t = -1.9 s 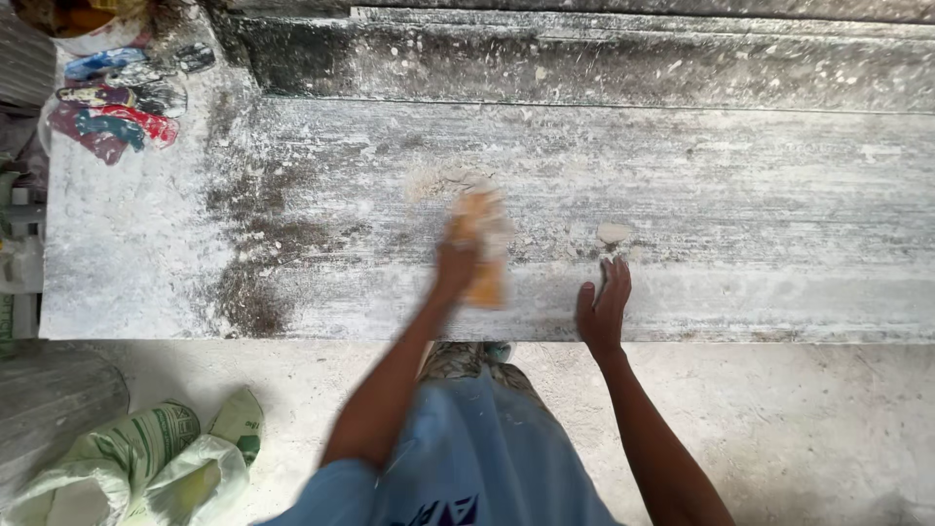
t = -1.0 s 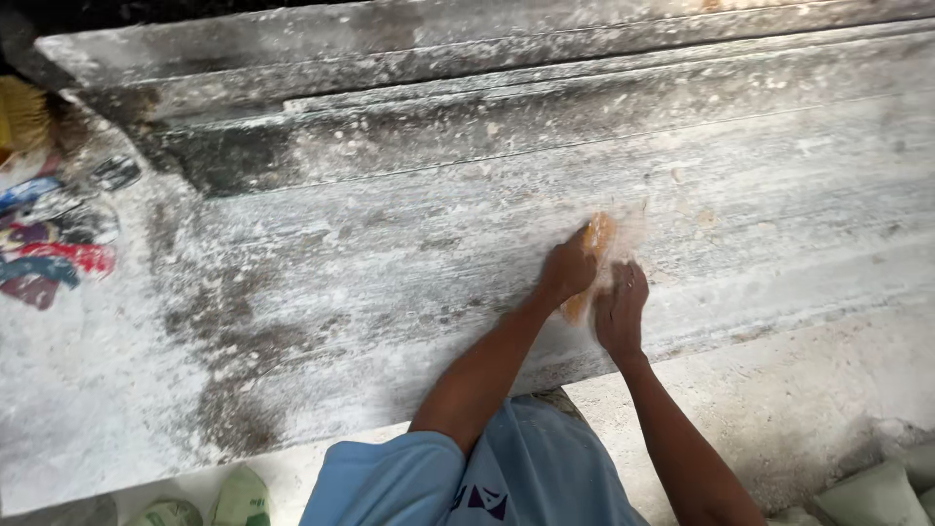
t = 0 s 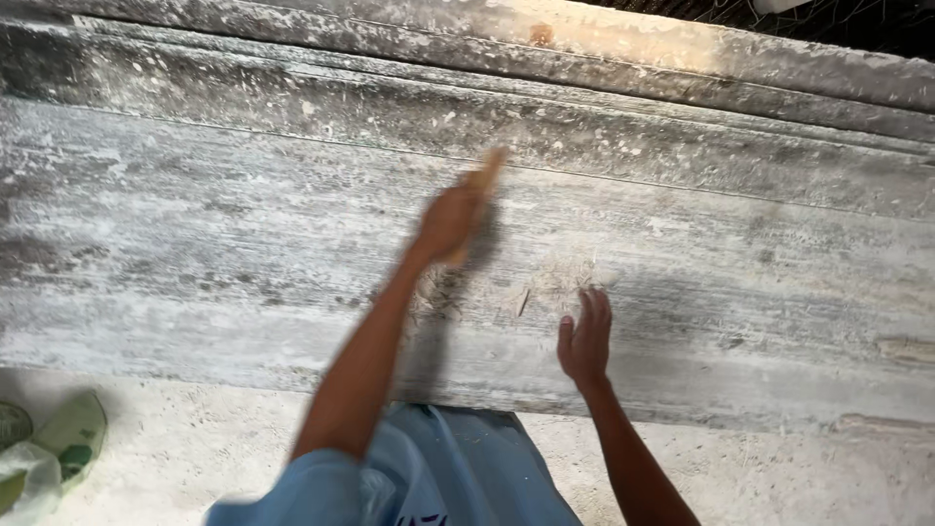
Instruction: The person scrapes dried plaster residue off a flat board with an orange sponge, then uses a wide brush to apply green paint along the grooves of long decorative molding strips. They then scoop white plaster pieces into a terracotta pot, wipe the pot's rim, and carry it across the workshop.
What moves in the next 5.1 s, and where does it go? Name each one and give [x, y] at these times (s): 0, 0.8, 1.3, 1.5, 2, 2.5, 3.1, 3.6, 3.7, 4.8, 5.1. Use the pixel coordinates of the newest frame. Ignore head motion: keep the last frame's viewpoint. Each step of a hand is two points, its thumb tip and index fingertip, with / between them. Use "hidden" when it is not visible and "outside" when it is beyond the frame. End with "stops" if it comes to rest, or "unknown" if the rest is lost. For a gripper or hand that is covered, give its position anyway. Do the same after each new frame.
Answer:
orange plastic scraper: [479, 197] [467, 288] [459, 338] [536, 337] [573, 367] [614, 343] [725, 332] [584, 248] [697, 272] [774, 268] [703, 341]
pile of plaster scrapings: [555, 285] [555, 285] [555, 285] [555, 285] [555, 285] [555, 285] [771, 296] [921, 346] stops
left hand: [482, 202]/[485, 186] [472, 273]/[470, 240] [488, 354]/[485, 321] [527, 357]/[532, 335] [597, 362]/[595, 356] [603, 338]/[613, 316] [727, 323]/[718, 282] [589, 236]/[574, 199] [706, 261]/[696, 224] [774, 262]/[772, 257] [708, 330]/[706, 321]
right hand: [567, 313]/[582, 288] [646, 342]/[665, 320] [622, 388]/[636, 383] [627, 398]/[635, 395] [688, 456]/[682, 438] [766, 438]/[765, 424] [759, 357]/[767, 340] [761, 370]/[778, 351] [766, 364]/[779, 345] [891, 372]/[907, 351] [894, 373]/[909, 349]

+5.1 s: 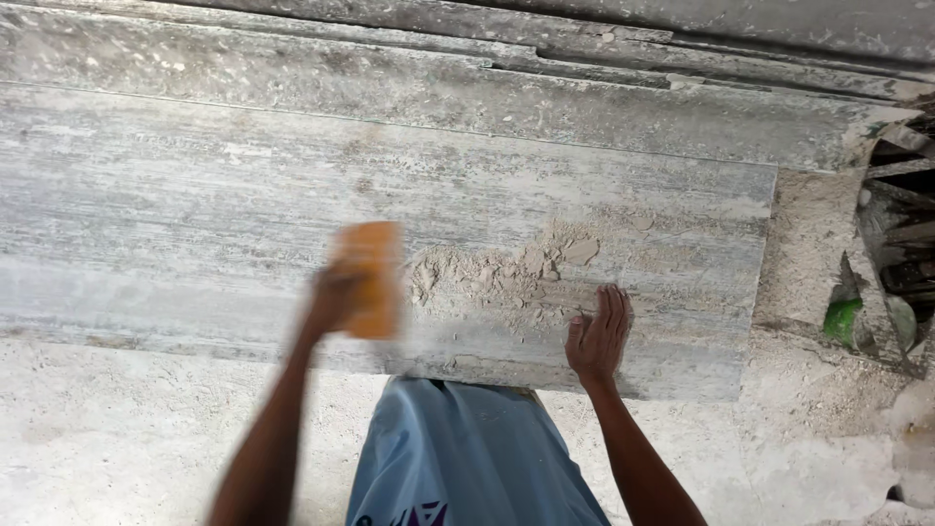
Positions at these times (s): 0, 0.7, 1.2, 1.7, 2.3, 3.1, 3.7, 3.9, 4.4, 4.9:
orange plastic scraper: [371, 279] [350, 321] [432, 340] [449, 352] [471, 359] [462, 362] [529, 386] [538, 382] [589, 362] [697, 361]
left hand: [372, 267]/[384, 259] [347, 310]/[350, 293] [396, 349]/[430, 347] [431, 373]/[449, 370] [451, 376]/[463, 371] [459, 387]/[477, 384] [518, 406]/[528, 404] [527, 405]/[542, 398] [578, 383]/[589, 378] [706, 379]/[711, 373]
right hand: [578, 314]/[602, 288] [630, 364]/[660, 355] [568, 387]/[563, 374] [591, 391]/[579, 375] [614, 428]/[604, 405] [629, 444]/[619, 424] [710, 408]/[705, 392] [719, 381]/[728, 364] [735, 373]/[720, 354] [755, 378]/[718, 355]

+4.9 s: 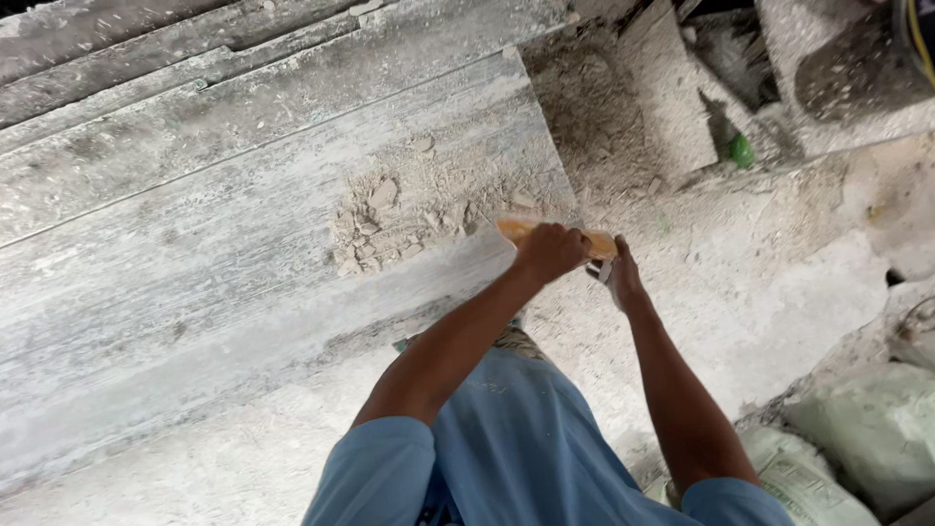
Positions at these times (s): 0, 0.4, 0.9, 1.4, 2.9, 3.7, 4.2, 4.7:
orange plastic scraper: [558, 238] [359, 276] [338, 270] [355, 263] [413, 243] [392, 262] [474, 209] [463, 169]
pile of plaster scrapings: [416, 207] [416, 207] [427, 211] [441, 203] [484, 197] [493, 195] [540, 188] [543, 196]
left hand: [573, 250]/[575, 242] [359, 279]/[356, 267] [328, 257]/[312, 246] [350, 248]/[335, 243] [406, 228]/[394, 220] [385, 250]/[374, 243] [466, 198]/[462, 185] [455, 149]/[458, 157]
right hand: [620, 227]/[592, 227] [611, 223]/[607, 211] [565, 199]/[584, 178] [575, 204]/[592, 185] [574, 206]/[591, 187] [576, 211]/[589, 193] [581, 213]/[591, 195] [572, 217]/[588, 198]

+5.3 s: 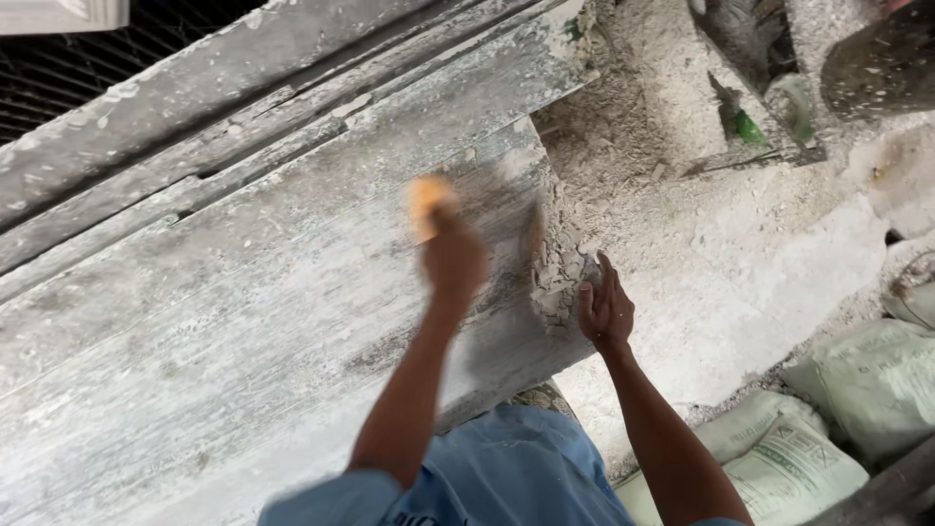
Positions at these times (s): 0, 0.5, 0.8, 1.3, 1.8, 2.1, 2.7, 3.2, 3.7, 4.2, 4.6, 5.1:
orange plastic scraper: [431, 209] [501, 208] [453, 239] [532, 247] [558, 256] [490, 236] [480, 389] outside outside outside outside outside
pile of plaster scrapings: [562, 270] [563, 256] [543, 273] [580, 187] hidden hidden hidden hidden hidden hidden hidden hidden
left hand: [467, 225]/[429, 200] [527, 198]/[494, 176] [445, 236]/[435, 221] [512, 236]/[492, 221] [566, 264]/[534, 257] [533, 221]/[506, 200] [457, 393]/[444, 367] outside outside outside outside outside
right hand: [585, 282]/[602, 254] [577, 282]/[594, 250] [589, 245]/[589, 219] [611, 177]/[579, 191] [591, 235]/[574, 244] [620, 165]/[617, 165] [447, 280]/[449, 293] outside outside outside outside outside

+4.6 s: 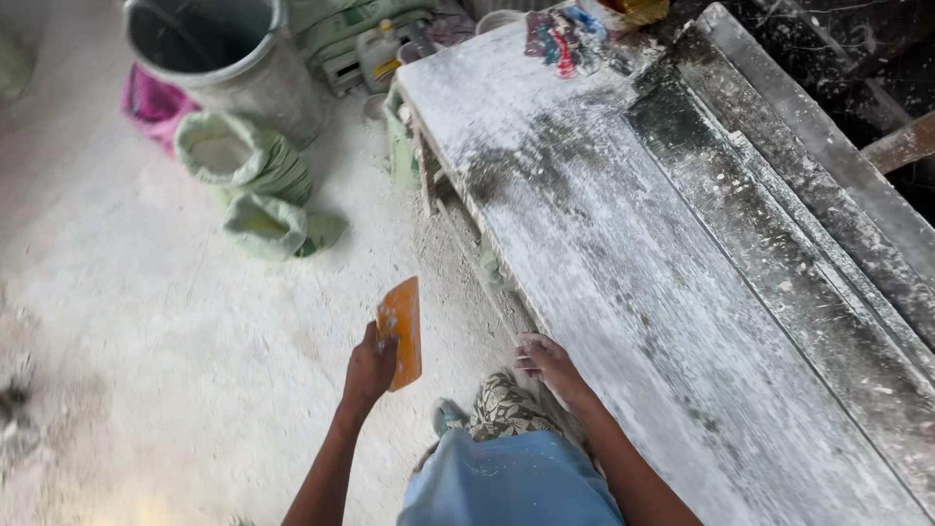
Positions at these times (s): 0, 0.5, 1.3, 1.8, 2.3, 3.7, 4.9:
orange plastic scraper: [400, 333] [487, 231] [455, 48] [540, 66] [540, 45] stops
dark green molding strip: [796, 300] [796, 300] [796, 300] [796, 300] [796, 300] [835, 444] [641, 484]
left hand: [392, 339]/[381, 328] [483, 220]/[477, 204] [460, 42]/[458, 25] [532, 48]/[532, 56] [564, 92]/[563, 67] [599, 186]/[610, 187] [469, 246]/[470, 241]
right hand: [528, 347]/[519, 339] [563, 245]/[556, 243] [553, 197]/[550, 199] [557, 220]/[555, 225] [584, 274]/[617, 288] [697, 436]/[702, 437] [670, 506]/[659, 485]

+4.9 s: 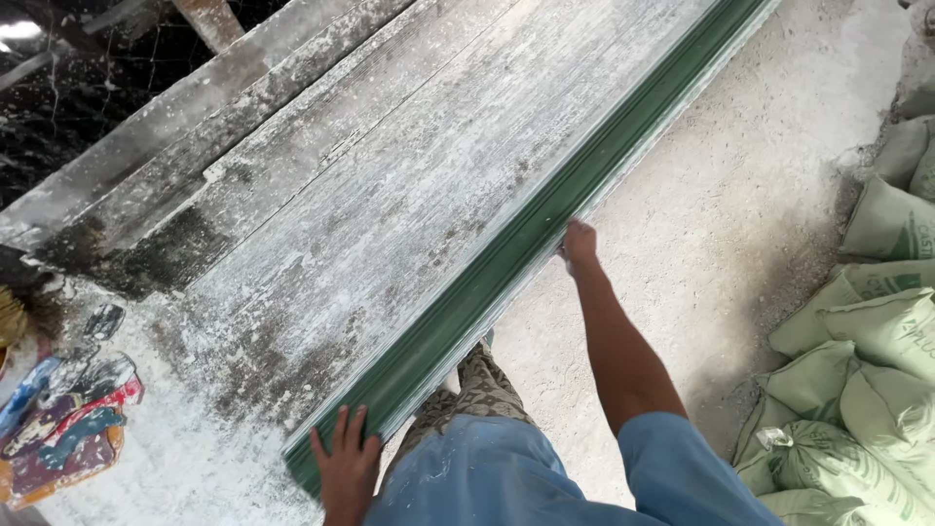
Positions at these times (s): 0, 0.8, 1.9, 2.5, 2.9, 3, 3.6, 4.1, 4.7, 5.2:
dark green molding strip: [548, 222] [543, 216] [390, 358] [416, 334] [430, 319] [446, 306] [510, 237] stops
olive green molding strip: [329, 124] [329, 124] [329, 124] [329, 124] [329, 124] [329, 124] [329, 124] [372, 70] [452, 133] [469, 179]
left hand: [374, 444]/[370, 445] [360, 433]/[329, 426] [323, 406]/[333, 421] [290, 440]/[300, 445] [309, 436]/[316, 441] [316, 434]/[325, 440] [182, 283]/[154, 272] [215, 257]/[168, 232] [272, 352]/[273, 340] [287, 396]/[270, 395]
right hand: [565, 204]/[550, 212] [545, 234]/[573, 211] [389, 257]/[384, 230] [424, 345]/[387, 325] [435, 343]/[397, 323] [438, 341]/[401, 322] [409, 254]/[409, 247] [383, 238]/[383, 232] [475, 126]/[465, 144] [470, 181]/[468, 196]

